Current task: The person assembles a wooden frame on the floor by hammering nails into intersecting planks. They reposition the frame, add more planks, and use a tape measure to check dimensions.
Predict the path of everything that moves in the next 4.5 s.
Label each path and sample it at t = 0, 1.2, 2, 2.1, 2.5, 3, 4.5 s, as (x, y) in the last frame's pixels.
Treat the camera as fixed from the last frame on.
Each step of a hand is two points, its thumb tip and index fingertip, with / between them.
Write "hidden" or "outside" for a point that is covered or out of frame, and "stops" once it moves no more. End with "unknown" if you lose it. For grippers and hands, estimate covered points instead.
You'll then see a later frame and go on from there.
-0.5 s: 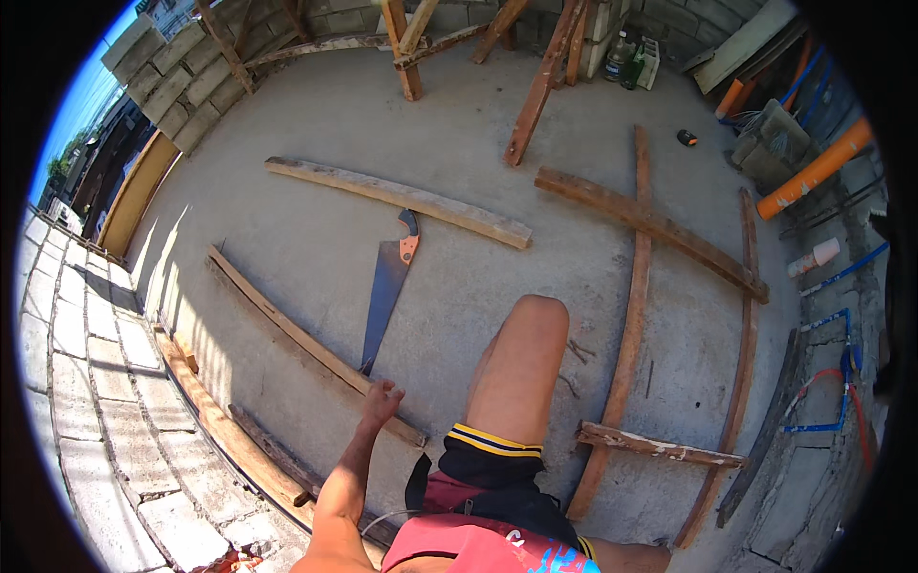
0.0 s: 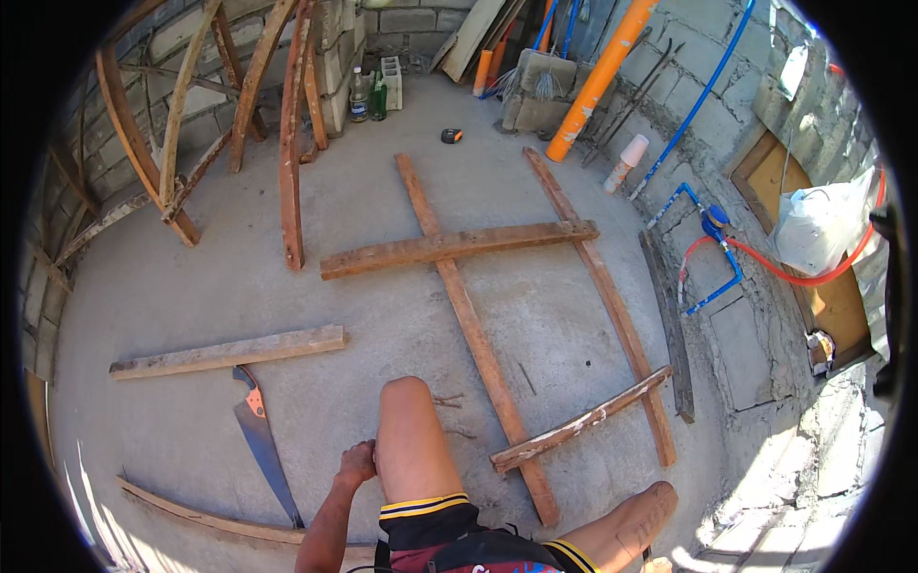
black, orange and teal tape measure: (452, 136) (452, 136) (451, 149) (459, 154) (568, 351) (529, 462) (529, 519)
left hand: (379, 463)/(376, 448) (422, 206)/(403, 187) (420, 201)/(406, 186) (418, 202)/(406, 185) (421, 203)/(409, 188) (504, 452)/(511, 444) (451, 317)/(448, 315)
right hand: (650, 539)/(652, 540) (469, 253)/(480, 244) (451, 162)/(456, 145) (455, 167)/(465, 151) (535, 353)/(568, 351) (510, 488)/(541, 458) (525, 489)/(522, 499)

